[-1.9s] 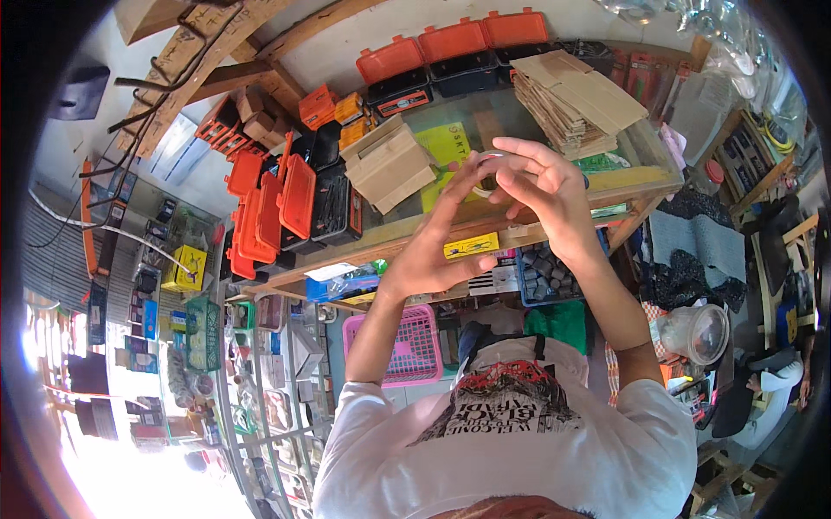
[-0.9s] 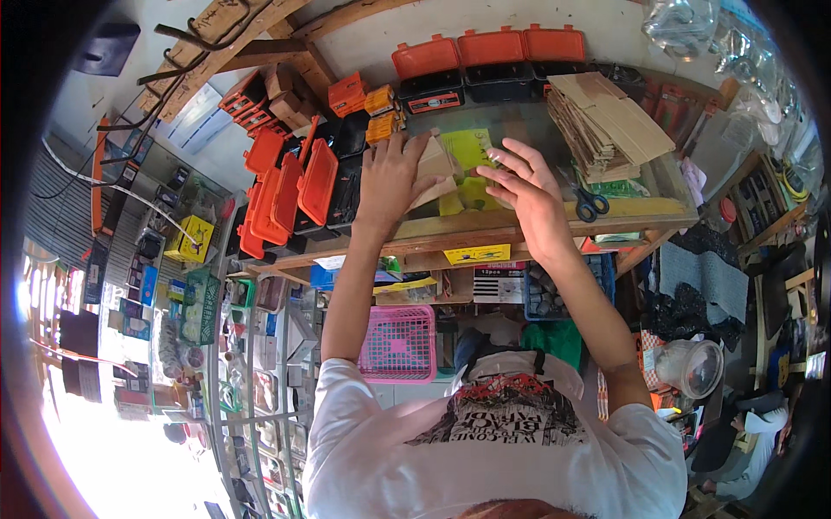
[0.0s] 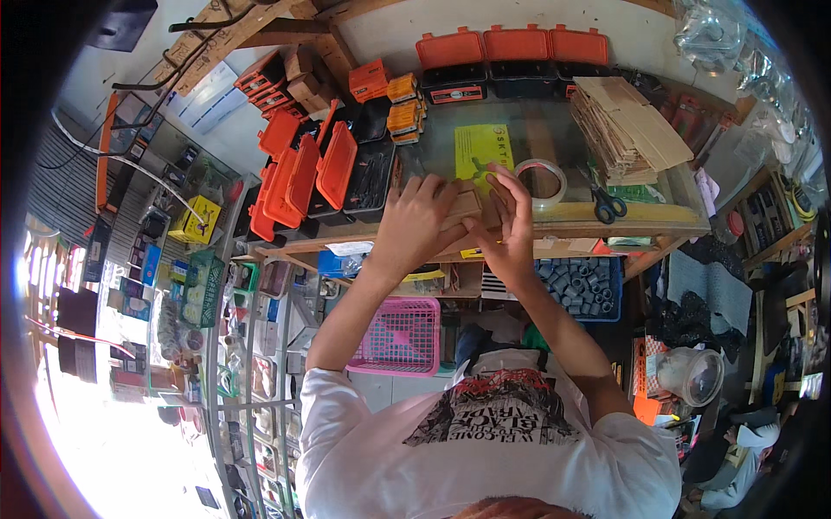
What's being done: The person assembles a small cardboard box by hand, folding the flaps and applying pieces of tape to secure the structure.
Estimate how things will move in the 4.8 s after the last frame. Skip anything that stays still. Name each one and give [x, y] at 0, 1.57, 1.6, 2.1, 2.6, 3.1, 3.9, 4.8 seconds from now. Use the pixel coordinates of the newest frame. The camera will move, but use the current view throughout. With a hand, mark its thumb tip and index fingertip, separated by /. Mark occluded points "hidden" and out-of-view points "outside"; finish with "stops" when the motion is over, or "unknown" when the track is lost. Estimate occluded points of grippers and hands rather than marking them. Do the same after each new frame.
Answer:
left hand: [464, 227]/[458, 187] [451, 238]/[459, 203] [451, 239]/[459, 203] [458, 237]/[461, 203] [460, 232]/[465, 201] [460, 230]/[463, 186] [458, 228]/[457, 184] [458, 231]/[463, 199]
right hand: [469, 220]/[499, 175] [469, 229]/[493, 184] [470, 230]/[493, 184] [482, 228]/[496, 178] [494, 184]/[492, 158] [479, 191]/[480, 157] [478, 185]/[482, 154] [475, 190]/[476, 158]

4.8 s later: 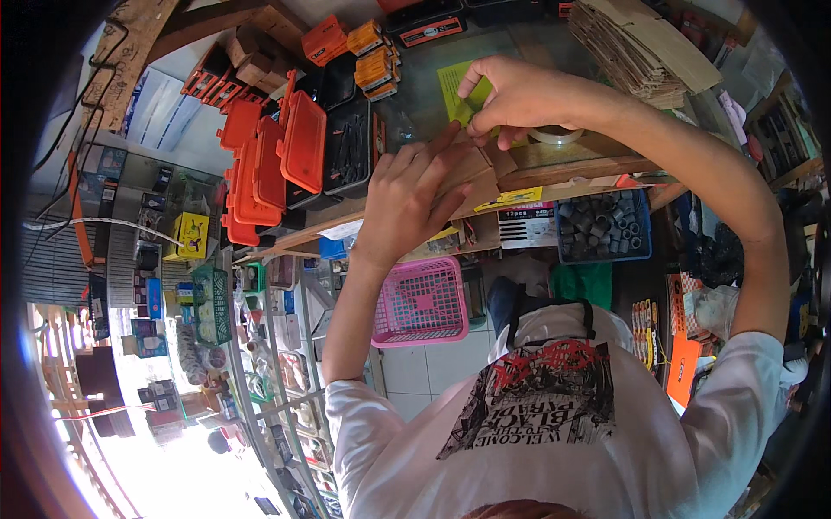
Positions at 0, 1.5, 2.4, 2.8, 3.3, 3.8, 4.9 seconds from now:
left hand: [466, 189]/[465, 149] [462, 186]/[465, 151] [463, 187]/[465, 153] [462, 189]/[462, 154] [463, 188]/[464, 155] [464, 188]/[468, 154] [452, 185]/[439, 123]
right hand: [477, 136]/[470, 98] [472, 141]/[460, 94] [488, 141]/[481, 119] [489, 136]/[481, 112] [488, 145]/[481, 120] [497, 147]/[481, 129] [467, 148]/[481, 156]

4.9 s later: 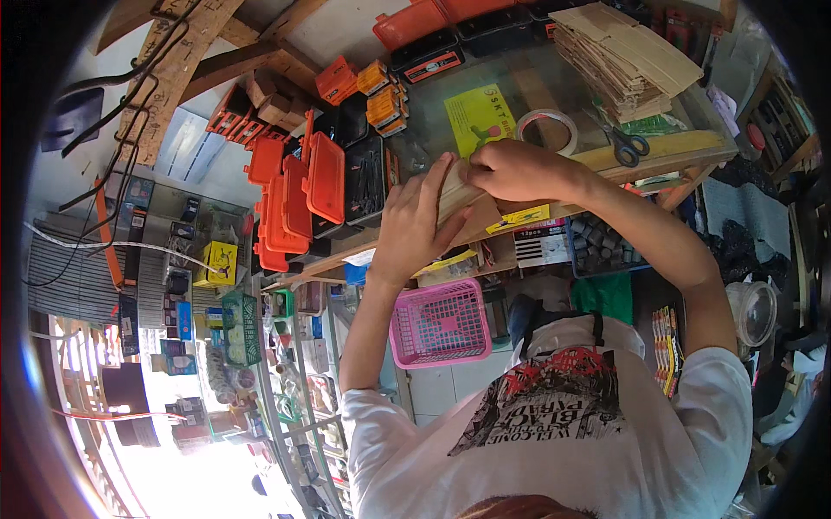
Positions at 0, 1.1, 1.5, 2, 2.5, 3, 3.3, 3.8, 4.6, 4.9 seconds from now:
small cardboard box: [464, 201] [467, 202] [468, 201] [467, 197] [474, 226] [499, 267] [516, 297] [538, 310] [488, 159] [484, 166]
left hand: [461, 211]/[444, 156] [464, 210]/[463, 170] [464, 210]/[461, 178] [472, 223]/[452, 173] [497, 268]/[473, 240] [478, 340]/[458, 309] [485, 322]/[474, 313] [500, 367]/[496, 309] [478, 147]/[432, 96] [469, 143]/[437, 107]
right hand: [472, 176]/[486, 182] [476, 173]/[483, 183] [486, 174]/[492, 184] [489, 233]/[483, 155] [506, 266]/[497, 160] [584, 262]/[542, 191] [545, 321]/[523, 281] [553, 336]/[531, 319] [488, 115]/[475, 93] [499, 111]/[481, 107]

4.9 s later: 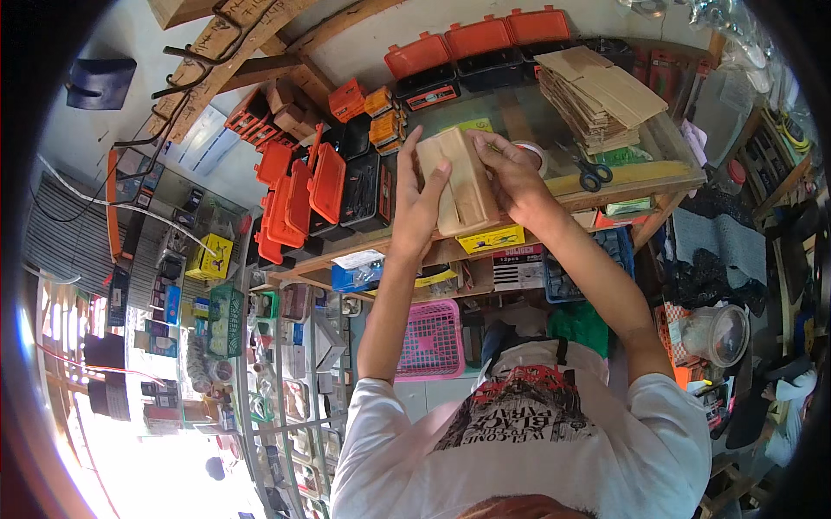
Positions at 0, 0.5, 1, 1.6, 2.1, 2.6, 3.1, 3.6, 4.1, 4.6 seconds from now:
small cardboard box: [457, 180] [458, 172] [442, 175] [428, 171] [430, 182] [429, 177] [426, 180] [437, 188] stops
left hand: [449, 163]/[427, 132] [419, 164]/[435, 154] [416, 178]/[420, 161] [424, 185]/[402, 179] [438, 232]/[406, 218] [426, 237]/[393, 208] [419, 202]/[399, 173] [418, 214]/[415, 184] [433, 205]/[413, 180] [434, 210]/[412, 176]
right hand: [478, 139]/[465, 135] [459, 133]/[449, 131] [439, 151]/[431, 149] [438, 145]/[452, 144] [446, 167]/[452, 156] [495, 152]/[498, 139] [443, 187]/[424, 161] [453, 188]/[435, 173] [454, 187]/[435, 173] unknown

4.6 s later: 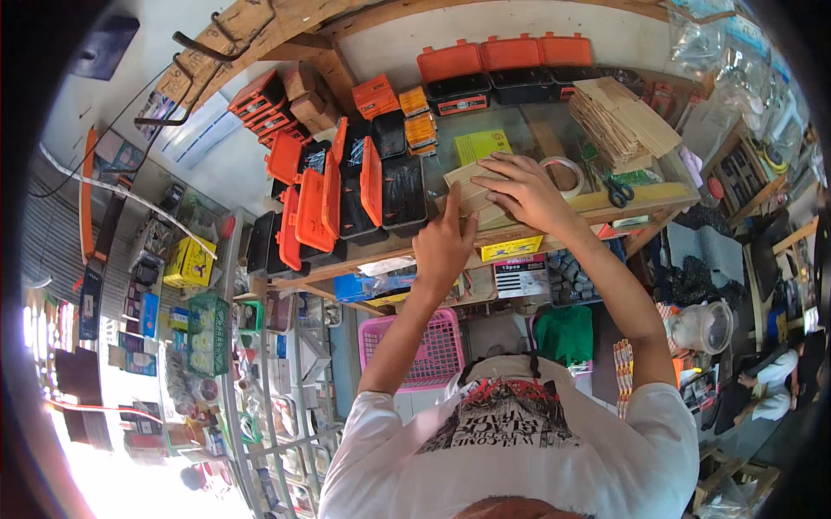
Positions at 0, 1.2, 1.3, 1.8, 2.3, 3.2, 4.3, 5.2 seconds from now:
small cardboard box: [476, 195] [490, 181] [490, 180] [485, 183] [485, 183] [489, 192] [490, 188] [483, 192]
roll of clear tape: [561, 178] [582, 189] [584, 198] [553, 250] [439, 281] [467, 226] [478, 205] [463, 232]
left hand: [473, 217]/[454, 182] [479, 209]/[458, 176] [477, 208]/[459, 178] [468, 245]/[461, 218] [426, 279]/[439, 285] [501, 206]/[462, 205] [498, 228]/[485, 189] [509, 243]/[467, 213]

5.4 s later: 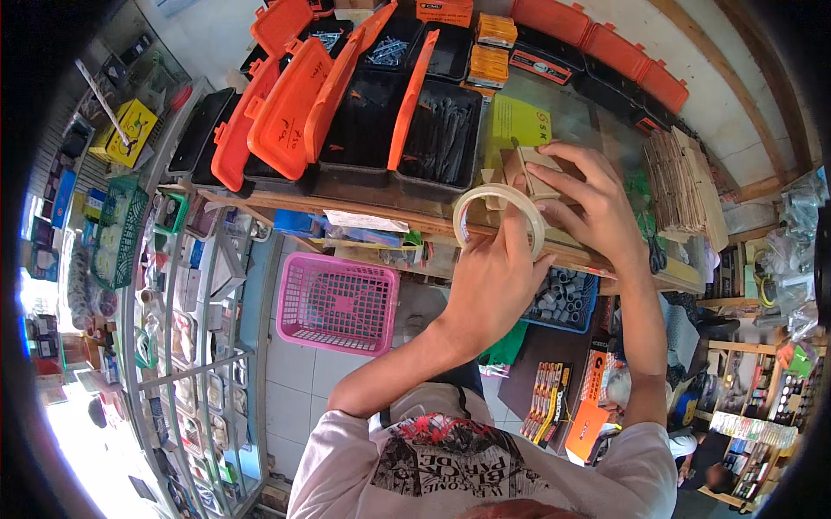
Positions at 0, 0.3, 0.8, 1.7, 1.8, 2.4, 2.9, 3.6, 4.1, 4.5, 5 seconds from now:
small cardboard box: [541, 186] [539, 184] [539, 183] [550, 183] [549, 184] [564, 191] stops
roll of clear tape: [499, 223] [505, 226] [504, 217] [475, 248] [467, 256] [450, 288] [485, 314] [500, 311] [494, 324] [494, 325] [490, 335]
left hand: [543, 260]/[515, 205] [554, 264]/[518, 214] [562, 249]/[509, 188] [528, 275]/[484, 218] [521, 282]/[483, 224] [436, 315]/[457, 313] [453, 344]/[481, 344] [472, 325]/[484, 288] [462, 334]/[466, 291] [451, 330]/[446, 318] [452, 330]/[446, 329]
right hand: [546, 207]/[535, 165] [548, 206]/[532, 170] [550, 203]/[540, 172] [545, 201]/[548, 141] [546, 200]/[552, 140] [557, 276]/[563, 241] [521, 325]/[521, 286] [540, 319]/[549, 285] [537, 320]/[542, 290] [531, 312]/[532, 288] [522, 319]/[519, 299]

